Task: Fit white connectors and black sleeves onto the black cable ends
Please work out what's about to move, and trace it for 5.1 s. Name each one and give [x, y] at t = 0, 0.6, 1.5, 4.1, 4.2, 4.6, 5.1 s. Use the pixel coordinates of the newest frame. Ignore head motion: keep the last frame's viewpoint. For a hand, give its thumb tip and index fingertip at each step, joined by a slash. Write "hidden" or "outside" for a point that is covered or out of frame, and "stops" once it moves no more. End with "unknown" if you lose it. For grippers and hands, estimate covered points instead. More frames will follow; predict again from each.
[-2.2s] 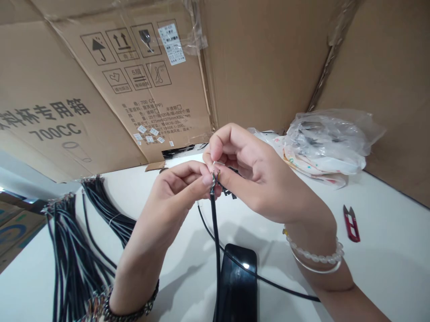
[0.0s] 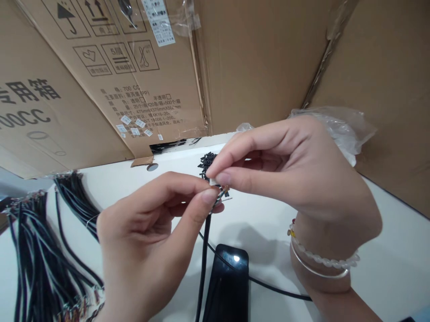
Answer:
black cable with exposed coloured wires: [204, 250] [209, 252] [213, 242] hidden [210, 239] [209, 237] [207, 235]
small white connector: [213, 182] [218, 184] [217, 177] [208, 168] [208, 169] [206, 168] [203, 167]
left hand: [215, 190]/[220, 198] [220, 193]/[226, 200] [222, 186]/[225, 191] unknown
right hand: [211, 177]/[209, 180] [219, 177]/[217, 188] [217, 172]/[218, 187] [211, 163]/[204, 173] [211, 165]/[204, 174] [209, 162]/[204, 174] [207, 163]/[202, 173]

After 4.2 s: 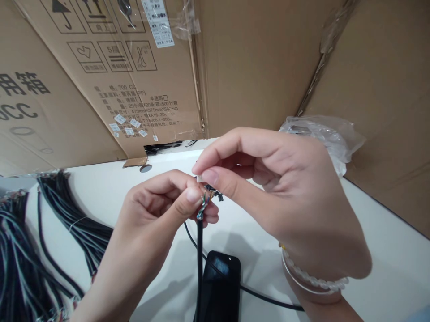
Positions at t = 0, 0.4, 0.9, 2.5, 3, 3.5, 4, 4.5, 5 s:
black cable with exposed coloured wires: [200, 252] [198, 250] [196, 248] hidden hidden [160, 311] [158, 307] [137, 281] [118, 259]
small white connector: [200, 179] [198, 178] [195, 176] [201, 169] [203, 167] [205, 166] [210, 164] [229, 147] hidden
left hand: [208, 182]/[213, 200] [205, 180]/[212, 197] [210, 180]/[209, 203] [195, 209]/[199, 193] [201, 207]/[197, 198] [199, 206]/[203, 196] [199, 201]/[208, 196] unknown
right hand: [203, 174]/[195, 185] [201, 171]/[196, 184] [200, 172]/[194, 183] [205, 163]/[193, 171] [208, 157]/[195, 168] [210, 160]/[196, 169] [213, 155]/[200, 164] [232, 139]/[214, 145] [207, 154]/[207, 150]

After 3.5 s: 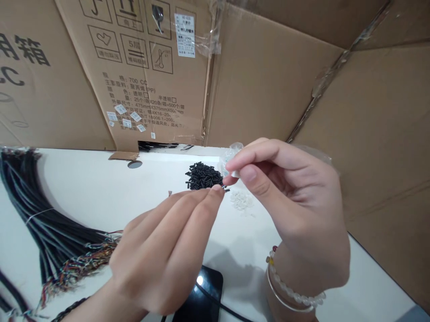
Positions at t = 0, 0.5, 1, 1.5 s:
black cable with exposed coloured wires: [164, 318] [162, 312] [141, 283] [123, 256]
small white connector: [235, 174] [237, 173] [248, 160] hidden
right hand: [238, 169]/[229, 174] [239, 164]/[230, 171] [252, 154]/[236, 156] [208, 163]/[209, 159]

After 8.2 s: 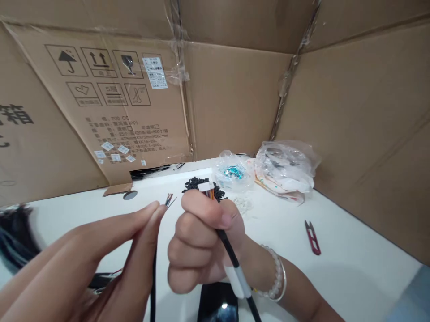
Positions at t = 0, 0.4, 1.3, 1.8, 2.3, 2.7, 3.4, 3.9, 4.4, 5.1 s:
black cable with exposed coloured wires: hidden hidden hidden hidden hidden [159, 295] [151, 296] [163, 303] [171, 297] outside
black cable with white label and connector: [235, 264] [243, 265] [249, 261] [245, 263] [182, 291] outside stops
right hand: [212, 220]/[218, 234] [213, 182]/[226, 235] [218, 178]/[201, 229] [196, 201]/[201, 214] [169, 210]/[180, 219] [169, 186]/[176, 201] [172, 186]/[182, 210] [174, 226]/[171, 225] [179, 222]/[177, 224] [214, 218]/[209, 231]

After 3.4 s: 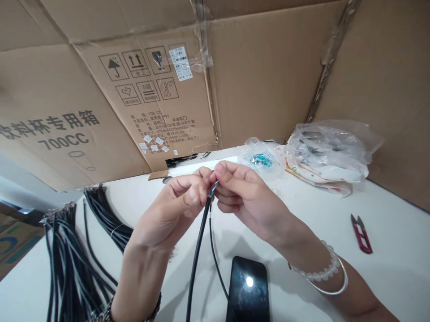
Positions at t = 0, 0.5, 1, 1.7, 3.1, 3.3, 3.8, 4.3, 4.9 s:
black cable with exposed coloured wires: [198, 246] [207, 253] [213, 251] [231, 286] hidden hidden hidden hidden hidden
left hand: [209, 189]/[200, 208] [217, 195]/[215, 211] [223, 197]/[226, 200] [241, 203]/[237, 211] unknown
right hand: [207, 163]/[216, 186] [210, 199]/[208, 196] [215, 194]/[213, 196] [245, 195]/[242, 204] unknown

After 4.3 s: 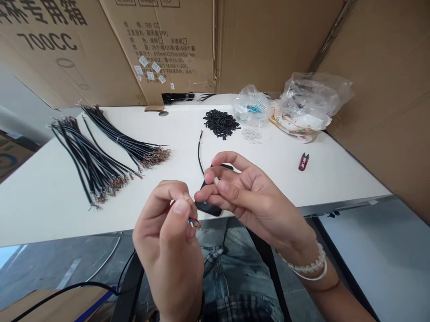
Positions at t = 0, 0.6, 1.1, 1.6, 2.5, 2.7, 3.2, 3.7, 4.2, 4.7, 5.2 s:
black cable with exposed coloured wires: [192, 221] [196, 222] [199, 223] [201, 224] [193, 217] [193, 217] [193, 217] [194, 211] [194, 209] [193, 209] [200, 205]
small white connector: [216, 181] [212, 186] [208, 192] [201, 194] [199, 191] [199, 191] [195, 193] [195, 187] [194, 185] [194, 186] [198, 183]
left hand: [185, 195]/[191, 214] [190, 195]/[192, 212] [190, 195]/[196, 214] [184, 202]/[194, 218] [192, 188]/[193, 217] [192, 188]/[192, 218] [190, 191]/[190, 222] [189, 187]/[194, 214] [188, 184]/[195, 209] [189, 184]/[196, 206] [192, 181]/[197, 200]
right hand: [213, 185]/[217, 166] [206, 202]/[216, 182] [198, 197]/[211, 185] [198, 199]/[207, 198] [193, 199]/[212, 198] [194, 198]/[213, 197] [192, 199]/[213, 194] [192, 194]/[211, 192] [199, 192]/[207, 192] [201, 195]/[203, 196] [207, 195]/[205, 198]

